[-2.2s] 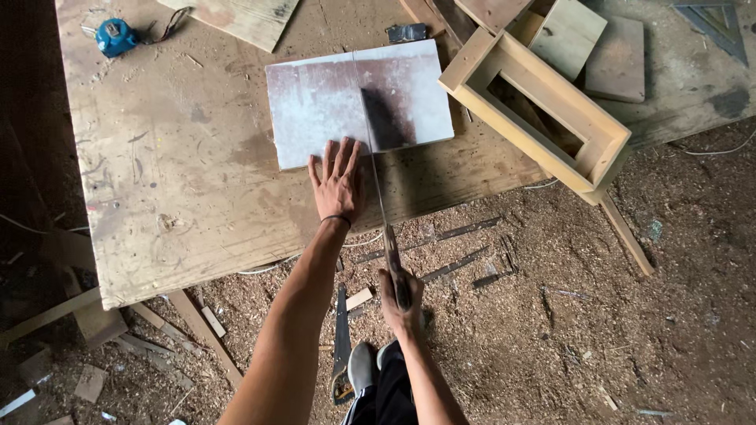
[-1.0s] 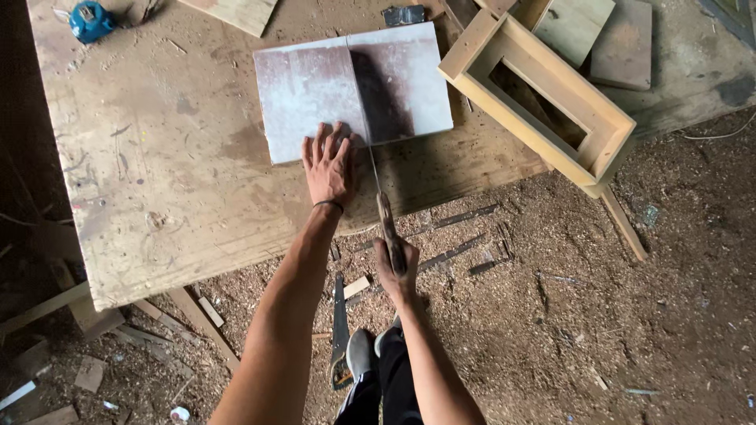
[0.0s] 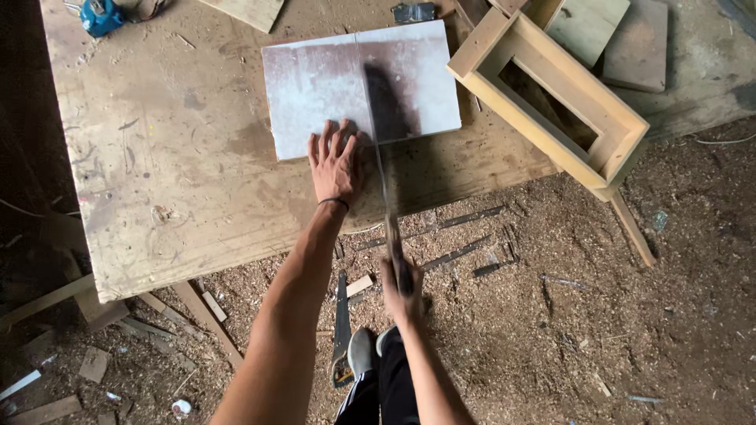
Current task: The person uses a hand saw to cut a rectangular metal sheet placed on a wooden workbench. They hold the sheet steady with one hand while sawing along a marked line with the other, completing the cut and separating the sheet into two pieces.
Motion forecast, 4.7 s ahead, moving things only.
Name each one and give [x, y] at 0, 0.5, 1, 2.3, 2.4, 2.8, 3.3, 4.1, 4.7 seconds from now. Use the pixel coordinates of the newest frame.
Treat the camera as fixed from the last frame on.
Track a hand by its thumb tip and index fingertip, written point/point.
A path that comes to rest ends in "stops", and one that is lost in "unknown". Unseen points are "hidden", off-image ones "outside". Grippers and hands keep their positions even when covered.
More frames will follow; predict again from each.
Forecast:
hand saw with wooden handle: [389, 213] [389, 230] [389, 205] [390, 211] [391, 224] [392, 214] [388, 214] [390, 202] [394, 232]
left hand: [339, 164]/[356, 131] [335, 162]/[353, 130] [341, 155]/[357, 130] [349, 153]/[354, 130] [359, 154]/[355, 134] [352, 158]/[356, 130] [342, 160]/[355, 133] [356, 159]/[354, 133] [349, 162]/[355, 137]
right hand: [383, 264]/[382, 273] [384, 280]/[384, 275] [386, 256]/[388, 265] [387, 262]/[386, 266] [387, 275]/[389, 286] [386, 266]/[384, 273] [383, 264]/[385, 274] [387, 255]/[390, 267] [390, 272]/[388, 277]

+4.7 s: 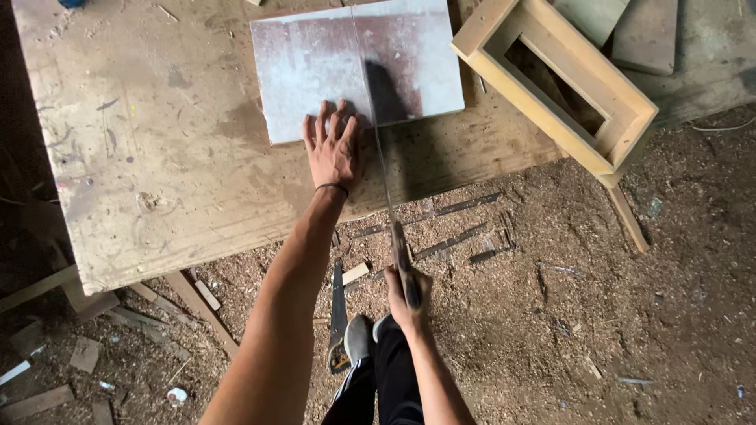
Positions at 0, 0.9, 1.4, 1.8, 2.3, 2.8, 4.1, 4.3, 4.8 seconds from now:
white and reddish-brown rectangular sheet: [358, 68] [359, 75] [365, 96] [370, 112] stops
hand saw with wooden handle: [393, 220] [391, 212] [392, 236] [389, 252] [377, 233] [386, 266] [387, 228] [384, 224] [389, 239]
left hand: [347, 146]/[353, 119] [342, 142]/[352, 118] [350, 171]/[352, 141] [368, 170]/[360, 136] [362, 173]/[361, 142] [365, 172]/[364, 138] stops
right hand: [388, 261]/[386, 266] [386, 265]/[387, 274] [387, 287]/[392, 293] [380, 306]/[384, 307] [364, 285]/[371, 288] [375, 317]/[385, 318] [380, 278]/[384, 287] [376, 278]/[379, 285] [383, 286]/[391, 288]

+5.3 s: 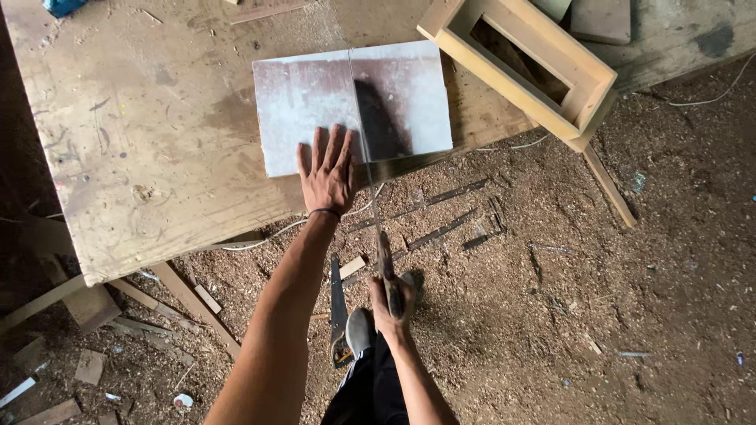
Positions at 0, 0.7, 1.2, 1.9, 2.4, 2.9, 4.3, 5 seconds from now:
hand saw with wooden handle: [379, 228] [376, 209] [380, 218] [380, 224] [379, 205] [377, 198] [379, 211] [379, 191]
right hand: [375, 271]/[379, 274] [371, 260]/[373, 272] [374, 270]/[376, 276] [375, 276]/[382, 276] [373, 256]/[376, 263] [373, 258]/[376, 267] [373, 262]/[378, 269] [373, 242]/[374, 256]

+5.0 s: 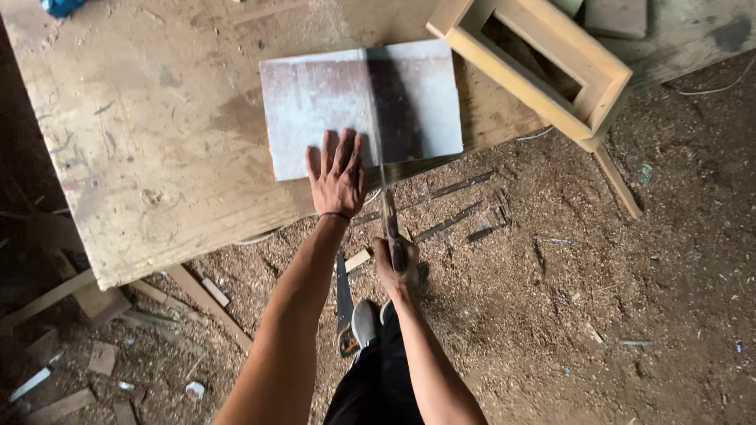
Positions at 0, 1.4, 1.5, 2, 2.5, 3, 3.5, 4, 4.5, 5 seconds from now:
white and reddish-brown rectangular sheet: [361, 109] [360, 111] [360, 112] [358, 110] [360, 105] [358, 104] [356, 104] [357, 99] [355, 99] [341, 89]
hand saw with wooden handle: [385, 189] [385, 225] [379, 191] [381, 199] [380, 188] [376, 180] [378, 193] [379, 174] [376, 183] [375, 196]
right hand: [379, 240]/[381, 254] [380, 277]/[389, 278] [376, 257]/[381, 264] [377, 264]/[388, 263] [374, 253]/[378, 263] [367, 247]/[371, 259] [376, 249]/[379, 260] [374, 230]/[380, 241] [373, 251]/[377, 262] [371, 255]/[376, 265]

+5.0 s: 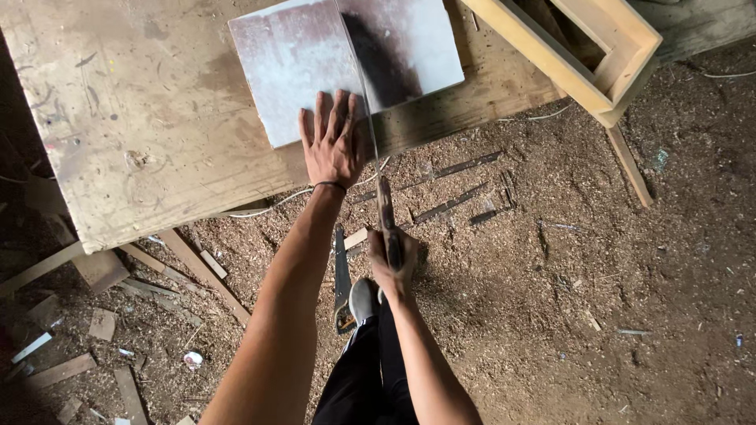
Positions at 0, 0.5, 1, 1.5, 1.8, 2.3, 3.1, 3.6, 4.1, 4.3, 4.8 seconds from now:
white and reddish-brown rectangular sheet: [347, 56] [349, 57] [340, 53] [354, 52] [369, 76] [364, 77] [368, 41] outside outside outside outside
hand saw with wooden handle: [379, 174] [398, 216] [391, 161] [422, 64] [451, 15] outside [483, 9] outside outside outside outside
left hand: [363, 130]/[353, 95] [359, 129]/[354, 97] [353, 138]/[348, 101] [361, 137]/[351, 104] [359, 146]/[351, 120] [352, 101]/[332, 14] [349, 43]/outside outside outside [344, 9]/outside outside
right hand: [372, 235]/[376, 246] [396, 265]/[395, 261] [399, 218]/[407, 229] [424, 139]/[439, 155] [466, 70]/[471, 106] [464, 10]/[482, 41] [513, 93]/[539, 122] [578, 110]/[578, 141] outside outside/[421, 15] [388, 41]/[394, 50]

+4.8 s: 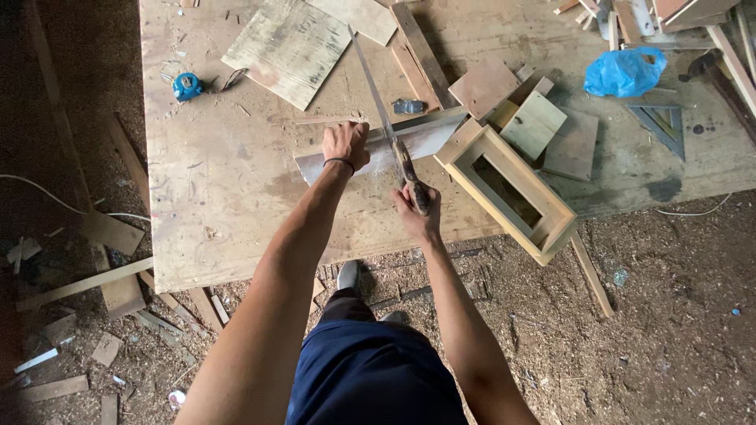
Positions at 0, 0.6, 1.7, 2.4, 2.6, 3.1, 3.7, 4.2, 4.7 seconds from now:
white and reddish-brown rectangular sheet: [380, 146] [379, 145] [376, 140] [376, 136] [377, 137] [368, 133] [373, 138] stops
hand saw with wooden handle: [393, 139] [390, 147] [398, 181] [406, 204] [394, 165] [398, 195] [380, 143] [400, 199] [389, 175]
left hand: [360, 153]/[360, 141] [367, 153]/[356, 133] [362, 148]/[355, 133] [363, 147]/[354, 126] [364, 146]/[356, 123] [357, 144]/[344, 121] [362, 148]/[354, 122] stops
right hand: [394, 191]/[397, 198] [394, 200]/[398, 209] [398, 218]/[399, 223] [408, 246]/[414, 261] [399, 204]/[400, 209] [401, 236]/[404, 244] [383, 173]/[390, 187] [404, 243]/[408, 254] [387, 213]/[391, 222]

